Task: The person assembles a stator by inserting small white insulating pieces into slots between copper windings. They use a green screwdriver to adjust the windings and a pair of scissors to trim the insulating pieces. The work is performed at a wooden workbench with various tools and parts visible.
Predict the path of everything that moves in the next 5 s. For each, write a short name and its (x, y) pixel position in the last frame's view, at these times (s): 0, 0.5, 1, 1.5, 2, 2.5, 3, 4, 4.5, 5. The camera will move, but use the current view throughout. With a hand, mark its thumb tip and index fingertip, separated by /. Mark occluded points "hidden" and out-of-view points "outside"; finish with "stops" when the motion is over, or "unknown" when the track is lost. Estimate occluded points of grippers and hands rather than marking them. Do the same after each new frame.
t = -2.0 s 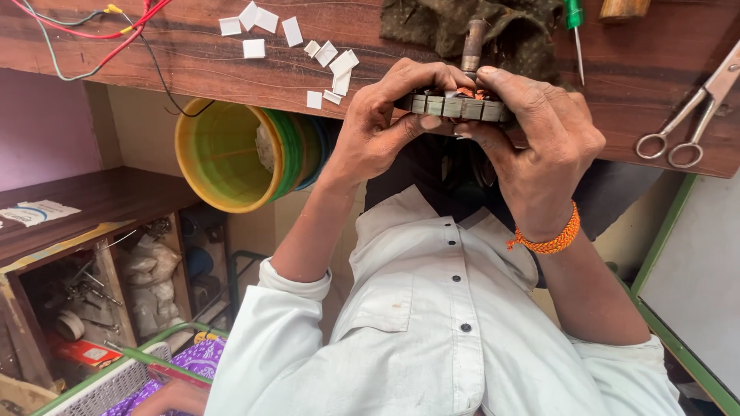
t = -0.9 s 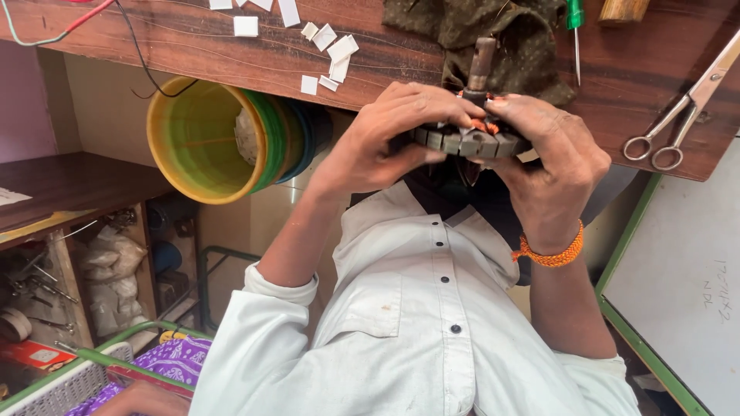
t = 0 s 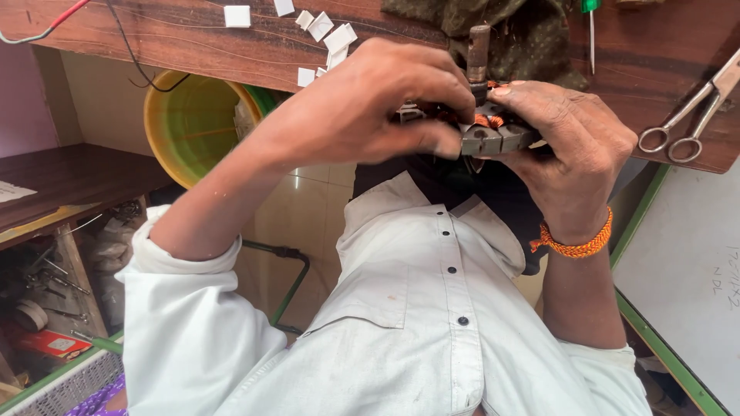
stator with copper windings: (480, 125) (479, 89) (491, 99) (476, 85) (476, 79) (475, 75) (491, 92) (503, 109) (496, 104) (498, 106)
green screwdriver: (591, 12) (591, 12) (591, 12) (591, 12) outside (604, 59) (562, 211) (503, 142) (493, 141) (494, 143)
small white insulating piece: (475, 98) (474, 82) (490, 90) hidden hidden hidden hidden hidden hidden hidden
left hand: (452, 157)/(468, 110) (462, 113)/(477, 37) (459, 123)/(488, 75) (463, 107)/(491, 45) (461, 101)/(484, 44) (457, 96)/(477, 38) (477, 113)/(498, 61) (485, 129)/(516, 91) (479, 122)/(502, 90) (482, 129)/(509, 91)
right hand: (473, 138)/(502, 91) (479, 110)/(519, 51) (497, 118)/(517, 68) (600, 3)/outside (606, 7)/outside (616, 51)/(611, 41) (579, 163)/(568, 150) (511, 150)/(494, 124) (505, 154)/(484, 120) (506, 154)/(481, 126)

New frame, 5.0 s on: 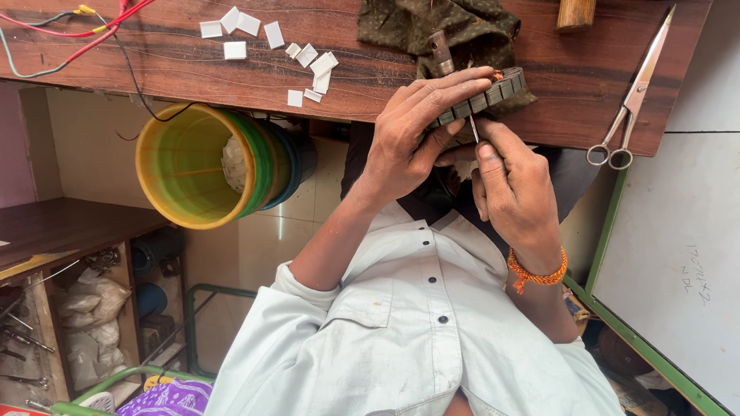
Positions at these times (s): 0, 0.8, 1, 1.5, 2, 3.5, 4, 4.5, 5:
stator with copper windings: (474, 98) (467, 116) (468, 121) (469, 124) (473, 128) (462, 93) (450, 32) stops
green screwdriver: (475, 132) (558, 152) (602, 67) (540, 33) stops
small white insulating piece: hidden (467, 121) (473, 128) (480, 123) hidden (540, 59) (581, 94) (532, 103) (511, 133)
left hand: (463, 122)/(482, 82) (454, 146)/(454, 82) (459, 151)/(432, 83) (471, 144)/(439, 78) (478, 155)/(476, 93) (454, 118)/(447, 31) (442, 16)/outside (525, 124)/(524, 84) (504, 139)/(505, 125)
right hand: (486, 142)/(462, 124) (559, 151)/(542, 140) (589, 68)/(591, 60) (502, 124)/(489, 103) (500, 131)/(515, 110) (554, 40)/(546, 37) (604, 72)/(607, 67) (555, 94)/(585, 101) (508, 136)/(527, 118)

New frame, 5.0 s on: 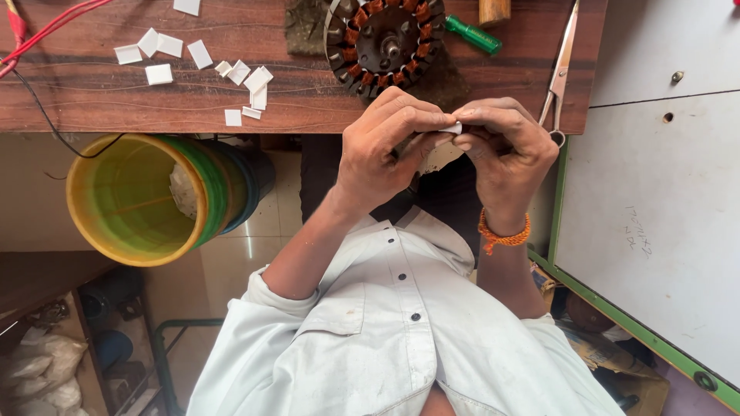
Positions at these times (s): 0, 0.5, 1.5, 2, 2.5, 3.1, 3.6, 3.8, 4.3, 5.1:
stator with copper windings: (384, 39) (384, 39) (384, 35) (411, 72) (404, 79) (425, 60) (431, 61) (436, 58) (448, 59) (449, 65)
small white insulating piece: (452, 127) (438, 135) (476, 94) (449, 102) (407, 109) (423, 107) (442, 72) (453, 76) (465, 79) (454, 80)
left hand: (447, 134)/(445, 120) (433, 142)/(433, 129) (360, 8)/outside (404, 89)/(401, 52) (393, 93)/(394, 47) (408, 74)/(425, 33) (419, 74)/(424, 48) (422, 73)/(427, 50) (428, 74)/(445, 45) (430, 78)/(443, 45)
right hand: (450, 130)/(466, 111) (440, 139)/(456, 122) (470, 94)/(473, 75) (453, 100)/(462, 96) (419, 102)/(428, 113) (432, 109)/(446, 100) (441, 73)/(458, 74) (462, 63)/(470, 62) (479, 72)/(474, 68) (461, 78)/(469, 74)

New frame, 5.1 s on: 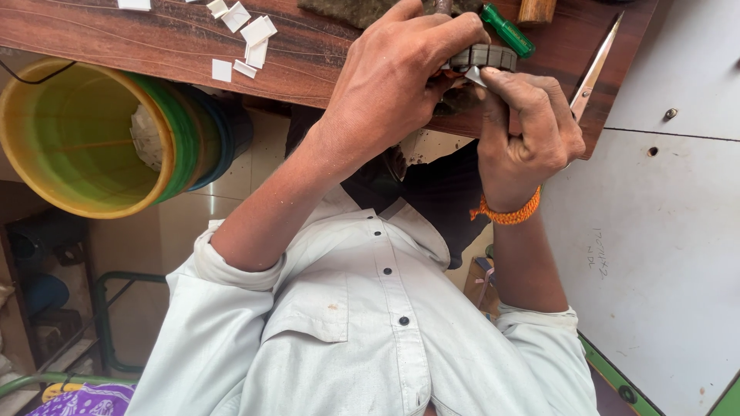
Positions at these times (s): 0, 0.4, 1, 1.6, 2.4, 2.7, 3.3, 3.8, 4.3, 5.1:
stator with copper windings: (472, 58) (473, 48) (472, 46) (473, 47) (484, 38) (489, 28) (497, 33) (500, 33) (483, 40) (484, 56)
small white insulating piece: (475, 76) (488, 63) (479, 61) (483, 61) hidden hidden hidden hidden hidden hidden
left hand: (448, 69)/(473, 34) (468, 79)/(487, 12) (466, 70)/(473, 10) (467, 69)/(470, 13) (466, 57)/outside (465, 55)/outside (467, 51)/outside (467, 62)/outside (475, 67)/(476, 14) (456, 93)/(471, 43)
right hand: (483, 75)/(494, 73) (495, 66)/(508, 64) (498, 59)/(495, 59) (499, 63)/(498, 58) (504, 62)/(499, 51) (507, 46)/(502, 42) (522, 62)/(510, 51) (510, 56)/(506, 52) (493, 55)/(497, 57) (478, 71)/(500, 73)

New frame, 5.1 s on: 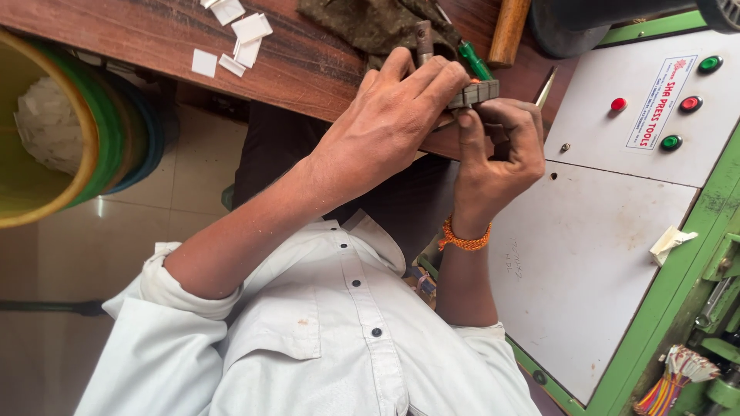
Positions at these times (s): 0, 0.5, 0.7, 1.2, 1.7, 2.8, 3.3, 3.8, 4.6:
stator with copper windings: (468, 95) (474, 92) (475, 90) (471, 86) (471, 87) (379, 117) (386, 125) (402, 132) (407, 133)
left hand: (440, 122)/(461, 83) (433, 108)/(471, 66) (443, 111)/(467, 63) (444, 104)/(465, 54) (447, 103)/(466, 59) (369, 151)/(381, 106) (376, 147)/(381, 114) (389, 159)/(398, 123) (398, 165)/(411, 120)
right hand: (462, 106)/(479, 110) (481, 106)/(482, 114) (475, 106)/(476, 113) (465, 101)/(483, 95) (465, 99)/(477, 105) (388, 126)/(405, 78) (397, 132)/(412, 95) (422, 144)/(425, 108) (407, 149)/(424, 125)

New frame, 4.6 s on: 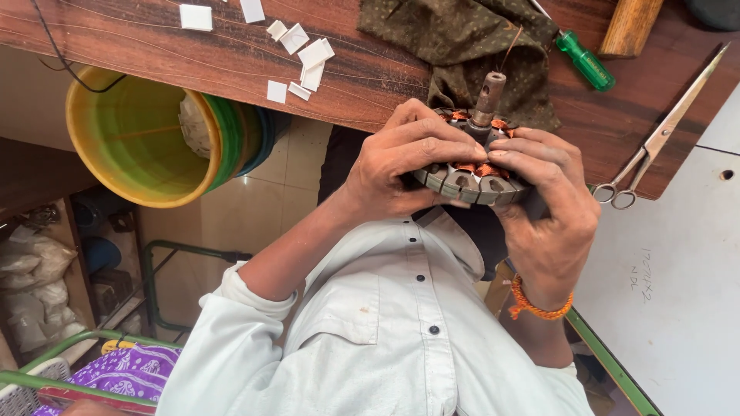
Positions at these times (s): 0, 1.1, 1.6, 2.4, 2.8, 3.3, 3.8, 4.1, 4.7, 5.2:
stator with copper windings: (476, 164) (479, 158) (476, 118) (506, 100) (495, 130) (465, 167) (475, 142) (485, 121) (489, 116) (492, 108)
left hand: (466, 195)/(480, 152) (464, 171)/(494, 141) (457, 145)/(477, 77) (493, 131)/(504, 79) (472, 153)/(499, 104) (463, 189)/(459, 159) (473, 163)/(470, 126) (483, 146)/(488, 103) (479, 136)/(488, 99) (471, 125)/(482, 91)
right hand: (474, 183)/(498, 156) (488, 161)/(508, 113) (493, 139)/(553, 93) (529, 116)/(521, 110) (524, 157)/(580, 122) (465, 183)/(500, 135) (480, 177)/(530, 133) (509, 131)/(504, 135) (538, 140)/(545, 123) (582, 46)/outside

